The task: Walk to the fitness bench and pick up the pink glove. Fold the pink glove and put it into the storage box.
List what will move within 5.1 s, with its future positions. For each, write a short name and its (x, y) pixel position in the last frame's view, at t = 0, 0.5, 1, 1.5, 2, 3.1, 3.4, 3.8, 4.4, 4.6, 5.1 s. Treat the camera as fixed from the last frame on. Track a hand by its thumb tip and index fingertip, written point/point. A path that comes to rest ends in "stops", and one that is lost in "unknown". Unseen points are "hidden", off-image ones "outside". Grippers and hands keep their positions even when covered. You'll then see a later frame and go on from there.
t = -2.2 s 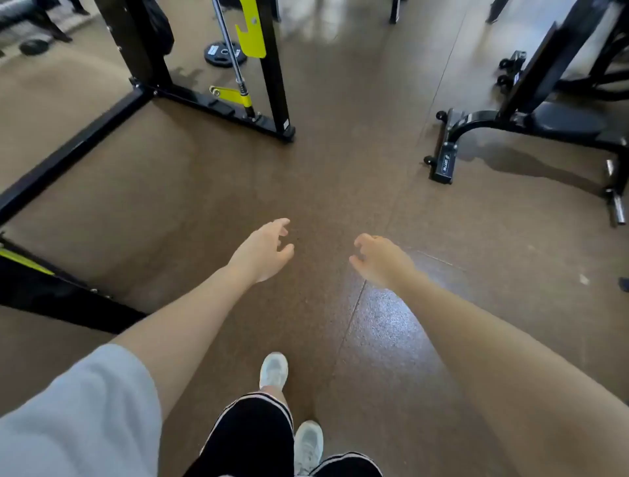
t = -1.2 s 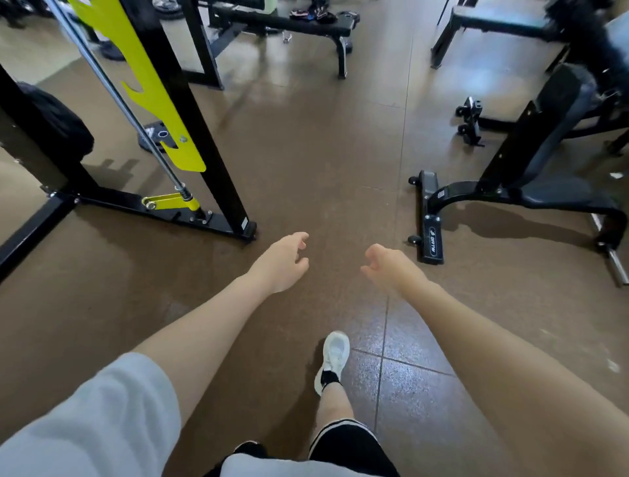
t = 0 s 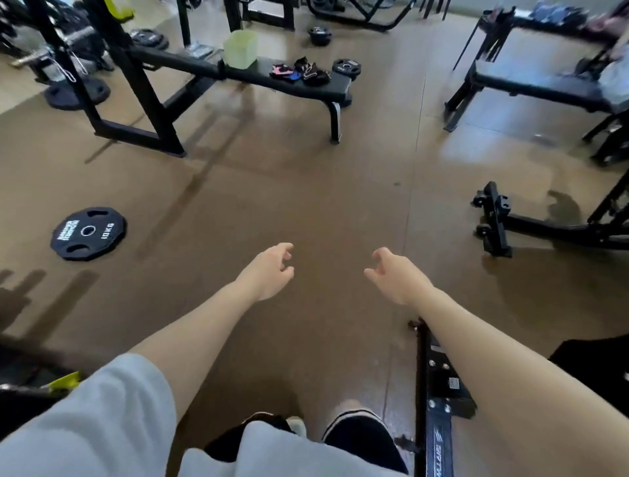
pink fingerless glove: (282, 72) (282, 72) (282, 72) (282, 72) (282, 72) (283, 71) (282, 78) (280, 62) (261, 61) (261, 62) (266, 32)
pink fingerless glove: hidden hidden hidden (279, 67) (279, 67) (279, 67) (279, 67) (279, 67) (279, 67) (279, 69) (280, 13)
left hand: (291, 266)/(291, 243) (316, 135)/(313, 125) (282, 73)/(276, 71) (310, 31)/(308, 29) (298, 16)/(294, 15) (276, 56)/(275, 61) (273, 61)/(275, 64) (278, 49)/(280, 48) (261, 49)/(259, 49) (259, 52)/(256, 49) (264, 22)/(265, 19)
right hand: (365, 268)/(375, 256) (368, 135)/(372, 136) (321, 76)/(323, 80) (340, 29)/(344, 34) (327, 14)/(328, 21) (290, 59)/(293, 63) (286, 69)/(289, 71) (280, 53)/(280, 53) (281, 65)/(282, 66) (280, 68)/(282, 69) (283, 18)/(280, 13)

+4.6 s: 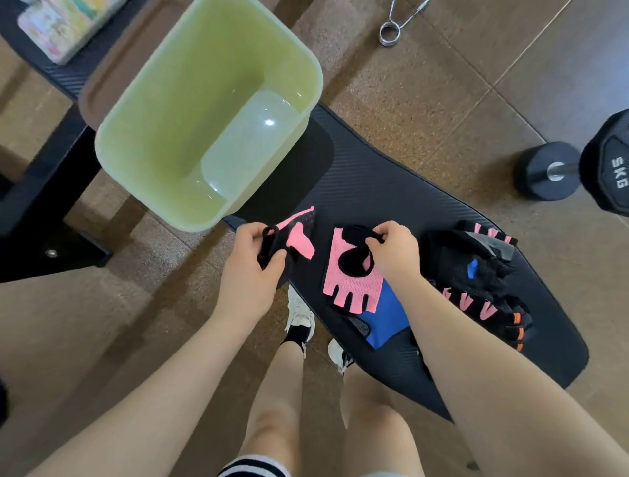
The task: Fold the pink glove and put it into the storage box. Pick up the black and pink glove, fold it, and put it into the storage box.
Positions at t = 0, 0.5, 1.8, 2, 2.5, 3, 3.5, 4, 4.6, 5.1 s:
pink fingerless glove: (291, 237) (345, 228) outside (618, 341) hidden hidden hidden hidden hidden hidden
pink fingerless glove: (354, 267) (489, 312) outside outside (273, 170) (242, 135) (236, 131) stops
black glove with pink trim: (474, 315) (474, 315) (474, 315) (474, 315) (474, 315) (474, 315) (474, 315) (474, 315) (436, 315) (423, 328)
left hand: (282, 249)/(273, 228) (341, 221)/(360, 207) outside (591, 305)/outside (197, 175)/(189, 168) (210, 140)/(209, 147) (211, 102)/(235, 92) (397, 279)/(408, 276) (349, 318)/(341, 296) (447, 366)/(453, 311)
right hand: (370, 235)/(376, 228) (501, 282)/(503, 264) outside outside (358, 97)/(346, 93) (270, 100)/(268, 92) (339, 59)/(314, 62) (532, 332)/(509, 325) (456, 371)/(446, 346) (460, 342)/(467, 325)

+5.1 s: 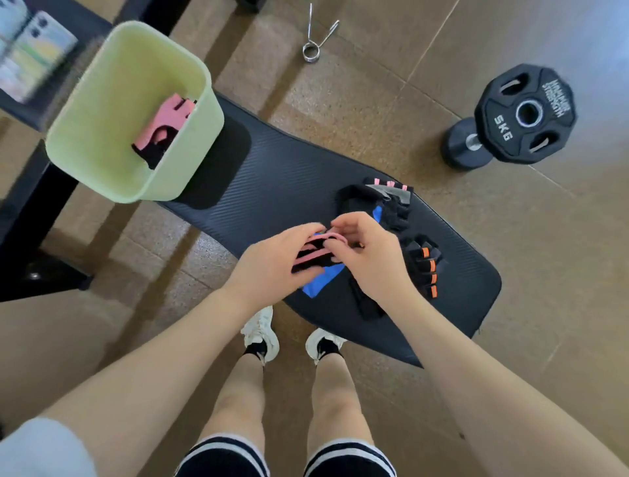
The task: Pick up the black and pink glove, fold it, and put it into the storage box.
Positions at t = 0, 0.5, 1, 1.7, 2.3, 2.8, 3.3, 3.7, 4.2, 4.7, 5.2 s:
black glove with pink trim: (319, 251) (214, 256) (206, 256) (276, 244) (277, 232) (268, 223) (241, 217) (278, 220) (283, 204) (372, 251) (392, 250)
black glove with pink trim: (389, 184) (389, 184) (389, 184) (389, 184) (389, 184) (389, 184) (389, 184) (389, 184) (405, 196) (388, 234) (417, 241)
blue fingerless glove: (322, 279) (322, 279) (313, 257) (341, 271) (314, 273) stops
blue fingerless glove: (374, 206) (374, 206) (374, 206) (374, 206) (374, 206) (357, 223) (274, 243) (298, 241) stops
left hand: (324, 265)/(323, 223) (201, 249)/(199, 242) (197, 251)/(196, 248) (261, 245)/(257, 225) (267, 236)/(261, 222) (258, 222)/(256, 211) (229, 217)/(226, 205) (268, 216)/(266, 206) (273, 204)/(267, 200) (396, 261)/(387, 211) (403, 270)/(437, 220)
right hand: (326, 242)/(328, 227) (296, 276)/(308, 266) (310, 258)/(312, 253) (358, 264)/(346, 258) (382, 231)/(385, 211) (378, 220)/(371, 223) (287, 239)/(288, 236) (378, 227)/(405, 214) (417, 195)/(404, 186) (409, 259)/(409, 224) (382, 314)/(427, 205)

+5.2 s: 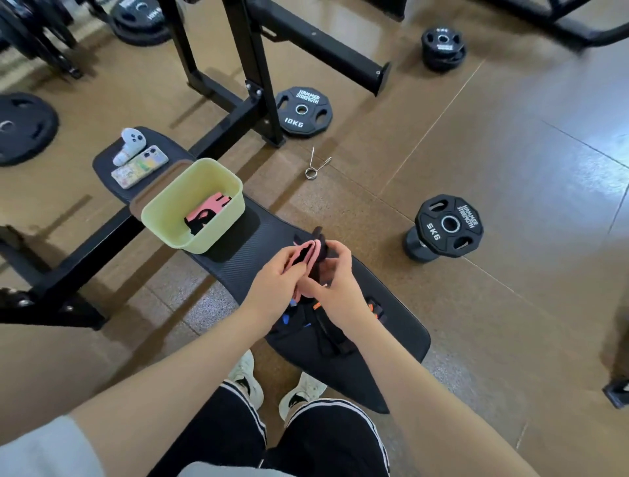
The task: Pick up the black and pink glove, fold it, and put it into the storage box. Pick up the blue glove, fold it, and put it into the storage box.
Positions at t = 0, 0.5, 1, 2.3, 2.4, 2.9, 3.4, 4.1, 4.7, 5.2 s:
black glove with pink trim: (305, 258) (242, 233) hidden hidden hidden hidden hidden hidden hidden hidden
black glove with pink trim: (317, 258) (246, 237) (192, 206) (209, 207) stops
blue fingerless glove: (288, 312) (288, 312) (288, 312) (288, 312) (288, 312) (288, 312) (288, 312) (326, 253) (305, 279) (311, 278)
blue fingerless glove: (287, 318) (287, 318) (287, 318) (283, 295) (282, 295) (292, 288) (276, 310) (264, 303) (266, 289) (273, 292)
left hand: (304, 260)/(316, 243) (230, 244)/(234, 229) (176, 213)/(178, 211) (269, 275)/(271, 262) (269, 279)/(265, 267) (285, 265)/(292, 259) (278, 286)/(289, 285) (259, 276)/(270, 273) (257, 268)/(256, 255) (267, 275)/(276, 260)
right hand: (296, 279)/(320, 243) (257, 251)/(256, 211) (203, 191)/(202, 190) (324, 285)/(322, 289) (319, 300)/(318, 307) (330, 316)/(324, 318) (319, 309)/(318, 303) (326, 265)/(329, 256) (291, 302)/(297, 289) (316, 283)/(316, 278)

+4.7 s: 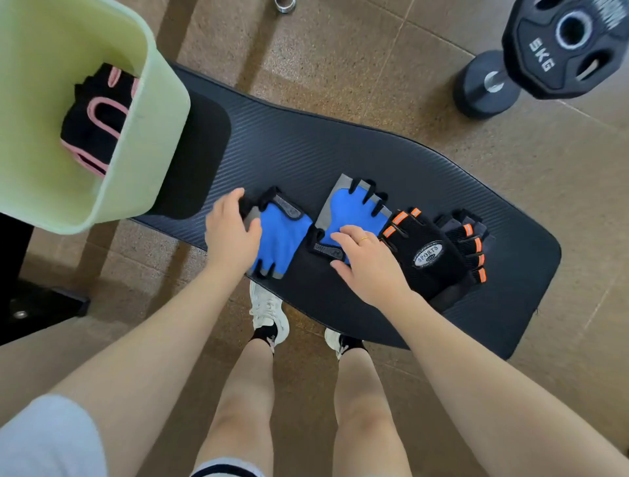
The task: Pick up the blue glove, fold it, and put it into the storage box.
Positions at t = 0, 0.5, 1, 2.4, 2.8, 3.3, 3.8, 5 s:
blue fingerless glove: (349, 214) (364, 214) (397, 221) (408, 309) (405, 272) (373, 262) (374, 273) (144, 205)
blue fingerless glove: (278, 233) (291, 233) (267, 237) (348, 294) (365, 286) (365, 270) (367, 221) (41, 144)
left hand: (255, 217)/(244, 191) (278, 223)/(284, 189) (298, 233)/(299, 212) (331, 239)/(324, 260) (349, 245)/(348, 251) (358, 241)/(376, 247) (313, 232)/(341, 231) (84, 222)/(61, 191)
right hand: (334, 259)/(336, 231) (369, 217)/(368, 208) (410, 213)/(399, 214) (415, 258)/(414, 275) (444, 249)/(423, 248) (361, 284)/(355, 226) (425, 272)/(430, 221) (166, 120)/(162, 121)

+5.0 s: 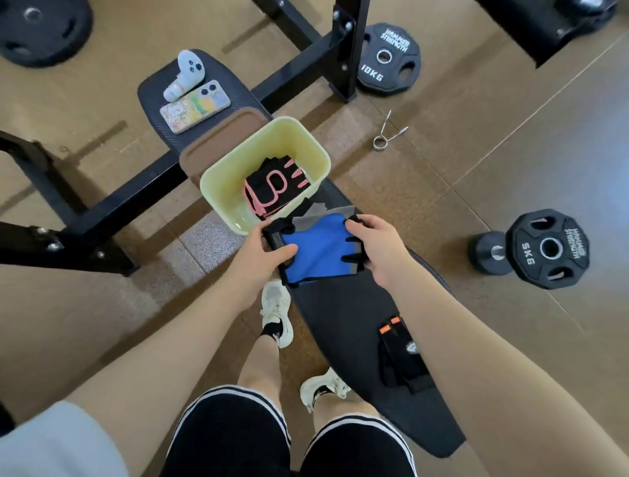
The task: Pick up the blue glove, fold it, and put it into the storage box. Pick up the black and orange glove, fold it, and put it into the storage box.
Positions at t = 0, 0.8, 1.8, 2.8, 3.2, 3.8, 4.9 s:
blue fingerless glove: (319, 247) (266, 174) (282, 190) stops
blue fingerless glove: (307, 213) (261, 155) (263, 171) stops
black glove with orange tabs: (405, 353) (405, 353) (405, 353) (399, 360) (359, 329) (361, 331) (437, 366)
black glove with orange tabs: (444, 357) (444, 357) (444, 357) (444, 357) (444, 357) (426, 360) (457, 379)
left hand: (293, 243)/(283, 224) (250, 186)/(248, 173) (362, 305)/(373, 305) (395, 367)/(401, 341) (354, 320)/(354, 312) (354, 316)/(363, 321) (445, 359)/(446, 349)
right hand: (346, 221)/(344, 221) (285, 159)/(294, 150) (450, 350)/(440, 344) (407, 373)/(413, 369) (392, 363)/(403, 358) (422, 374)/(414, 372) (454, 375)/(449, 374)

